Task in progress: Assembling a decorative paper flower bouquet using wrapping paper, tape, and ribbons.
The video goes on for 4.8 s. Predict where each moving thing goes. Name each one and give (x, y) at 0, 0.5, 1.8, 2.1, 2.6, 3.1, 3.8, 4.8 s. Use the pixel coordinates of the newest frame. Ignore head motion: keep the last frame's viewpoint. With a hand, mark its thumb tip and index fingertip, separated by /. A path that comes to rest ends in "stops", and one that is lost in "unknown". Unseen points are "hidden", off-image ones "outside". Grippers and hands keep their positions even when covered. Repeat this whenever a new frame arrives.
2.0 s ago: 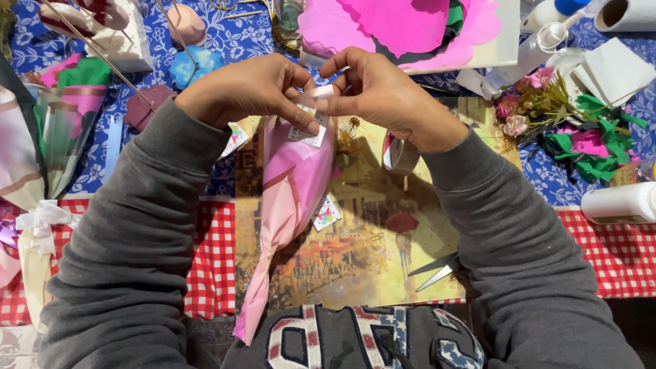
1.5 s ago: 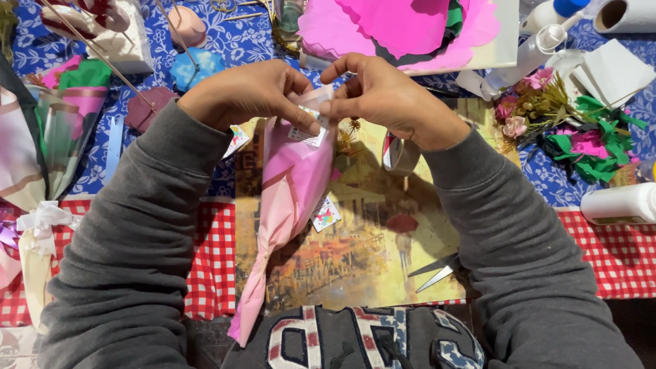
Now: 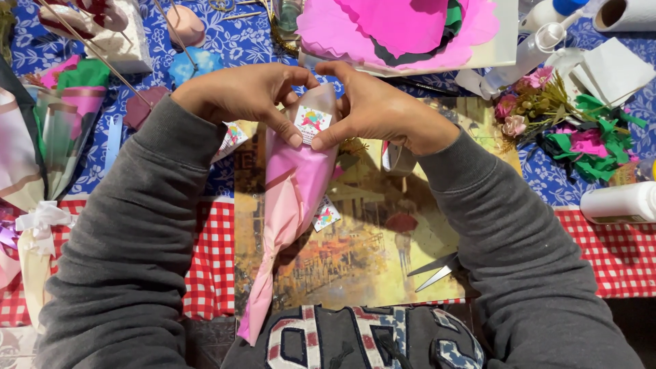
pink paper-wrapped flower bouquet: (293, 187) (287, 187) (287, 195) (290, 196) (290, 207) (377, 233) (366, 244) (402, 227)
left hand: (298, 144)/(324, 99) (304, 114)/(320, 86) (271, 258)/(254, 264) (269, 261)/(255, 269) (280, 280)/(295, 287) (317, 305)/(332, 312) (305, 304)/(318, 293) (348, 288)/(355, 298)
right hand: (317, 151)/(313, 72) (318, 116)/(320, 62) (311, 102)/(311, 84) (319, 86)/(318, 67) (477, 91)/(423, 96) (504, 175)/(385, 174) (442, 214)/(419, 187) (465, 149)/(448, 153)

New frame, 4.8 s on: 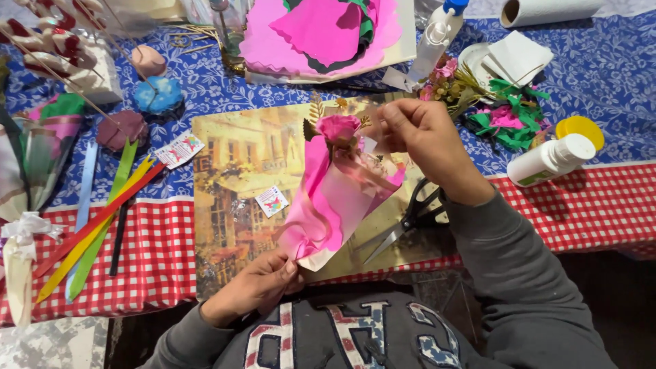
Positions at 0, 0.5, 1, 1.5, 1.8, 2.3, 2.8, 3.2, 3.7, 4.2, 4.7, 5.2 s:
pink paper-wrapped flower bouquet: (336, 197) (357, 182) (308, 163) (163, 156) (88, 152) (161, 155) (251, 149) (219, 158) stops
red pull-bow ribbon: (102, 216) (102, 216) (102, 216) (102, 216) (102, 216) (102, 216) (102, 216) (102, 216) (102, 216) (129, 178) (118, 164) (140, 184)
small white printed label: (272, 201) (272, 201) (268, 206) (265, 211) (261, 143) (216, 140) (158, 137) stops
left hand: (292, 263)/(301, 274) (321, 244)/(334, 251) (264, 249)/(280, 257) (193, 251)/(211, 255) (152, 253)/(181, 252) (193, 249)/(215, 249) (245, 222)/(263, 223) (234, 214)/(250, 226) (252, 229)/(223, 261) (118, 187)/(104, 196) (107, 178)/(99, 182) (120, 168)/(118, 163)
right hand: (383, 112)/(371, 120) (397, 119)/(393, 125) (378, 103)/(371, 109) (270, 205)/(273, 194) (262, 148)/(266, 147) (260, 121)/(264, 112) (357, 132)/(368, 135) (352, 152)/(358, 151) (346, 209)/(349, 202) (345, 223)/(346, 215) (346, 222)/(345, 211) (338, 220)/(336, 209)

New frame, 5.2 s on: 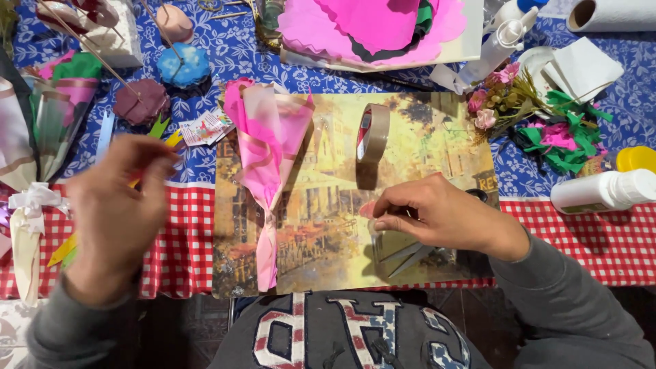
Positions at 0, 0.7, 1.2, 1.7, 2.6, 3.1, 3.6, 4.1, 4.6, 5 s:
red pull-bow ribbon: (161, 156) (222, 237) (331, 231) (339, 225) (440, 185) (374, 166) (413, 170) (422, 170) (422, 169) (359, 165)
left hand: (161, 152)/(159, 147) (331, 258)/(322, 248) (309, 239)/(301, 237) (323, 207)/(306, 148) (365, 164)/(355, 155) (366, 148)/(359, 137) (364, 155)/(353, 142) (364, 161)/(359, 146) (356, 152)/(364, 144) (363, 154)/(367, 144)
right hand: (378, 227)/(376, 215) (358, 266)/(335, 216) (377, 209)/(367, 201) (381, 178)/(371, 163) (383, 166)/(368, 153) (385, 147)/(371, 140) (375, 155)/(366, 136) (378, 154)/(388, 133) (385, 151)/(376, 132) (384, 148)/(369, 134)

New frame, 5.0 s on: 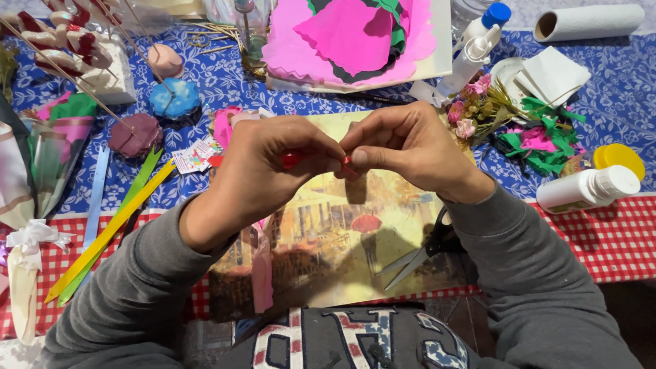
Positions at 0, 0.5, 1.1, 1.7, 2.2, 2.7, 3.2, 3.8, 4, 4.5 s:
red pull-bow ribbon: (292, 160) (198, 155) (333, 161) (336, 149) (325, 142) (325, 141) (312, 138) (312, 142) (309, 150) (325, 158)
left hand: (336, 163)/(339, 153) (325, 156)/(322, 147) (340, 173)/(347, 147) (334, 159)/(336, 139) (328, 152)/(325, 134) (332, 156)/(326, 134) (330, 150)/(325, 125) (331, 152)/(325, 137) (333, 162)/(323, 144) (326, 164)/(318, 159)
right hand: (357, 156)/(344, 145) (348, 155)/(346, 138) (355, 149)/(360, 123) (363, 138)/(356, 118) (354, 151)/(347, 120) (355, 146)/(348, 120) (353, 147)/(347, 124) (361, 131)/(347, 123) (357, 137)/(344, 128) (347, 146)/(344, 135)

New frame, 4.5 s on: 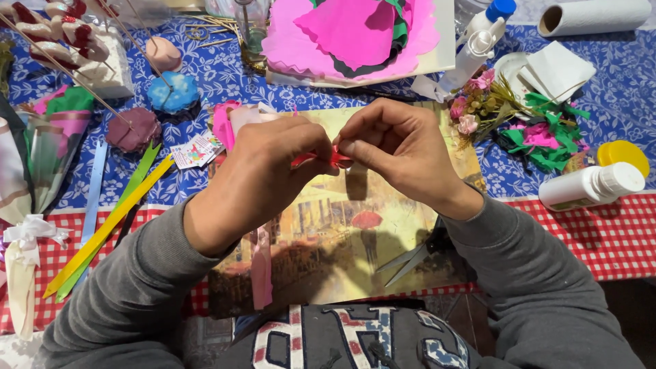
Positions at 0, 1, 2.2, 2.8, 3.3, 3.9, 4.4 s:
red pull-bow ribbon: (328, 158) (334, 169) (293, 199) (345, 208) (331, 208) (331, 216) (324, 200)
left hand: (329, 164)/(321, 159) (329, 165)/(324, 159) (335, 178)/(338, 168) (328, 166)/(345, 176) (330, 176)/(345, 196) (326, 190)/(336, 211) (332, 173)/(334, 196)
right hand: (350, 146)/(347, 135) (345, 160)/(340, 160) (350, 154)/(359, 156) (366, 128)/(374, 130) (391, 82)/(398, 87) (406, 66)/(411, 73) (413, 66)/(419, 67)

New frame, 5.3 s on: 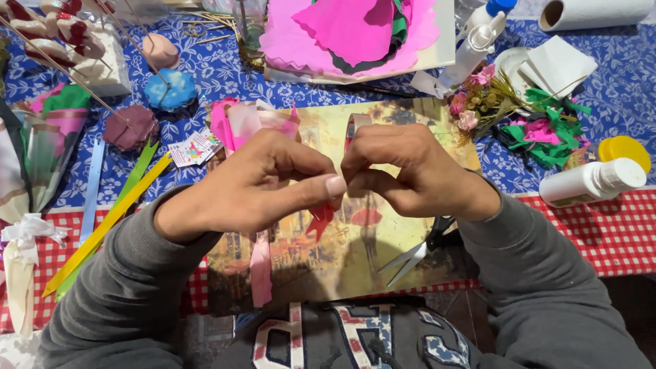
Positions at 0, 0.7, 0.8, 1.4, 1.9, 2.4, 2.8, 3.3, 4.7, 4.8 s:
red pull-bow ribbon: (321, 215) (314, 177) (315, 175) (349, 196) (342, 195) (354, 175) (347, 188) (351, 197) (330, 210) (331, 198)
left hand: (338, 187)/(331, 211) (331, 184)/(333, 158) (330, 186)/(334, 153) (309, 140)/(342, 149) (335, 175)/(348, 166) (341, 177)/(342, 160) (343, 166)/(346, 146) (339, 182)/(338, 178) (340, 178)/(335, 209) (337, 163)/(346, 192)
right hand: (356, 185)/(355, 175) (359, 183)/(356, 174) (359, 182)/(355, 174) (359, 180)/(353, 168) (357, 172)/(356, 160) (364, 171)/(356, 158) (363, 158)/(368, 145) (362, 184)/(363, 173) (354, 225)/(347, 212) (358, 216)/(357, 202)

